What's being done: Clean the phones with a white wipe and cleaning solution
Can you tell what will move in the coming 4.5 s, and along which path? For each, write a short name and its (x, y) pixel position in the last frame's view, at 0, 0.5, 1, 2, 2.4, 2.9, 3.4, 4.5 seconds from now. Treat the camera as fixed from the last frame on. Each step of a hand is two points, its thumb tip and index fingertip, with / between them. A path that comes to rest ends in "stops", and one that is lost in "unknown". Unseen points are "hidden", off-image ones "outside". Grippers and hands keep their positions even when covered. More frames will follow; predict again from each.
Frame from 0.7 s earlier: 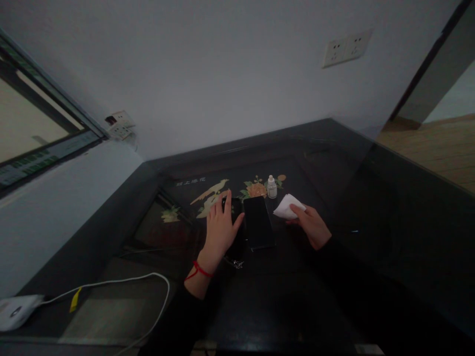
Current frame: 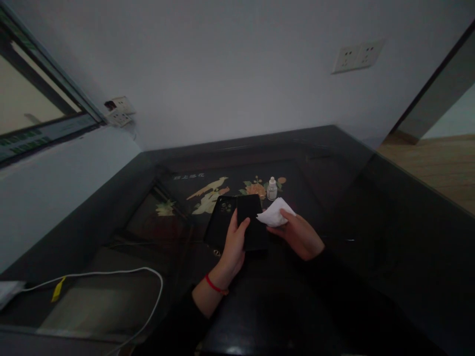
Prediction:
dark blue smartphone: (252, 222) (250, 233) (256, 244) (259, 244) (259, 247) stops
white wipe: (275, 213) (295, 200) (267, 222) (272, 219) (268, 218) (265, 222) stops
left hand: (251, 218)/(242, 205) (242, 231)/(241, 211) (253, 248)/(249, 219) (255, 248)/(251, 219) (255, 247)/(253, 220) (251, 240)/(254, 221) stops
right hand: (279, 210)/(271, 209) (292, 200)/(291, 196) (277, 229)/(265, 229) (285, 224)/(265, 208) (276, 227)/(262, 209) (272, 231)/(256, 218) (275, 229)/(258, 217) (275, 234)/(259, 220)

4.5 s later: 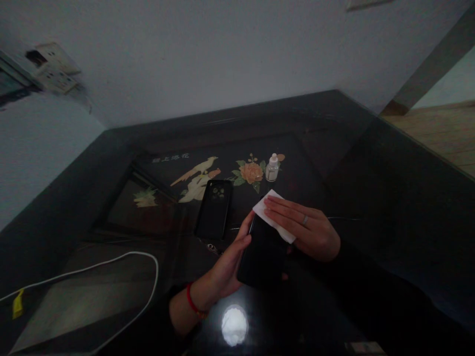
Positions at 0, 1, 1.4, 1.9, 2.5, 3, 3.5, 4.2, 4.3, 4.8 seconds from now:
dark blue smartphone: (263, 244) (264, 242) (265, 240) (267, 239) (267, 242) (264, 239) (262, 236) stops
white wipe: (274, 215) (264, 223) (259, 235) (256, 257) (266, 229) (260, 246) (256, 276) (272, 217) (272, 220) (280, 209)
left hand: (253, 234)/(254, 209) (243, 223)/(258, 210) (240, 220)/(260, 210) (240, 219)/(261, 212) (242, 221)/(263, 215) (241, 221)/(259, 211) (241, 220)/(256, 208) (239, 219)/(249, 203) stops
right hand: (283, 226)/(264, 212) (273, 235)/(253, 221) (267, 246)/(250, 230) (267, 264)/(247, 253) (268, 255)/(252, 238) (268, 260)/(251, 249) (264, 283)/(247, 275) (278, 232)/(260, 222) (280, 233)/(261, 223) (287, 220)/(270, 210)

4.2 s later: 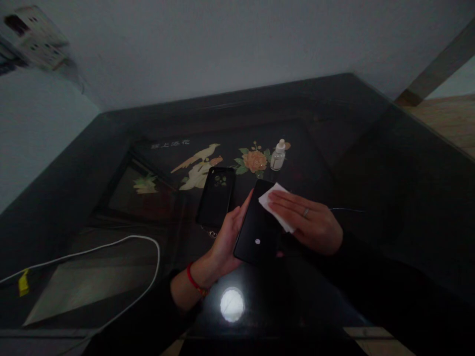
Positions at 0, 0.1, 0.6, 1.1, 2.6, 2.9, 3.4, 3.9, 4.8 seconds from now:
white wipe: (278, 206) (278, 208) (287, 197) (273, 221) (283, 208) (284, 208) (288, 204) (289, 209) (287, 224)
right hand: (284, 221)/(265, 211) (285, 222)/(266, 211) (293, 209)/(276, 198) (285, 228)/(266, 216) (290, 220)/(273, 209) (290, 222)/(273, 210) (295, 220)/(276, 208) (296, 226)/(278, 215) (295, 244)/(275, 228)

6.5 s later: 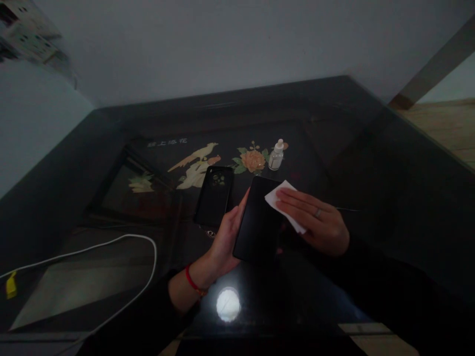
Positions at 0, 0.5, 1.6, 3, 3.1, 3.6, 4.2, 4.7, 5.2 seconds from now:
dark blue smartphone: (260, 220) (264, 220) (254, 215) (258, 233) (256, 232) (262, 241) (259, 244) stops
white wipe: (285, 205) (265, 231) (281, 221) (305, 198) (306, 193) (298, 198) (262, 212) (271, 200) (257, 226)
left hand: (241, 205)/(252, 189) (242, 205)/(255, 191) (236, 203)/(243, 189) (253, 223)/(269, 211) (256, 228)/(268, 206) (262, 236)/(257, 200) (240, 208)/(251, 196) (242, 209)/(250, 192) (237, 207)/(252, 196)
right hand: (291, 221)/(272, 209) (274, 243)/(255, 232) (287, 238)/(267, 227) (305, 199)/(292, 189) (309, 192)/(296, 183) (297, 198)/(284, 191) (268, 223)/(250, 211) (273, 215)/(254, 201) (263, 237)/(244, 224)

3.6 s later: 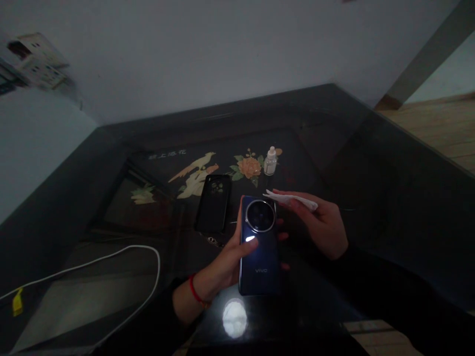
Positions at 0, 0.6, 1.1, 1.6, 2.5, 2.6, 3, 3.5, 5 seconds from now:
dark blue smartphone: (259, 243) (257, 246) (257, 247) (258, 247) (255, 242) (251, 240) (251, 239) (249, 237) (253, 237)
white wipe: (290, 200) (257, 215) (264, 203) (253, 228) (270, 204) (277, 202) (277, 203) (273, 223) (245, 251)
left hand: (257, 238)/(253, 204) (237, 213)/(248, 201) (239, 214)/(246, 197) (234, 212)/(249, 200) (232, 212)/(244, 195) (225, 209)/(236, 194) (225, 209)/(235, 196) (223, 208)/(234, 195) (226, 208)/(242, 196)
right hand: (288, 200)/(277, 194) (264, 225)/(246, 215) (267, 217)/(249, 205) (259, 239)/(240, 227) (275, 217)/(256, 206) (282, 213)/(263, 204) (281, 215)/(267, 206) (277, 236)/(263, 229) (248, 263)/(234, 253)

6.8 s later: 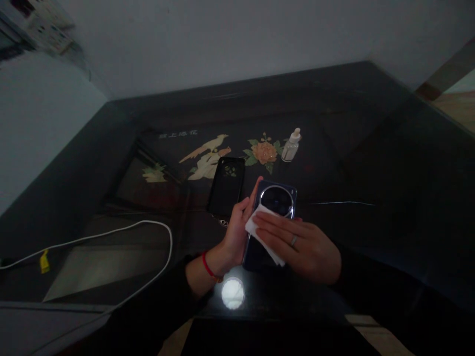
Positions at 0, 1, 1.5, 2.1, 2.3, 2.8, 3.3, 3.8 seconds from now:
dark blue smartphone: (271, 227) (270, 225) (268, 224) (266, 225) (267, 221) (265, 221) (264, 220) hidden
white wipe: (266, 233) (263, 268) (274, 233) (270, 236) (266, 282) (269, 289) (280, 275) (293, 257)
left hand: (252, 196)/(263, 182) (253, 194)/(262, 178) (249, 195)/(257, 179) (249, 195)/(257, 179) (250, 190)/(258, 177) (248, 190)/(254, 177) (249, 189)/(257, 179) unknown
right hand: (269, 250)/(252, 237) (268, 269)/(252, 261) (279, 251)/(259, 238) (276, 252)/(258, 241) (269, 284)/(254, 276) (272, 287)/(257, 280) (285, 277)/(267, 270) (295, 262)/(279, 254)

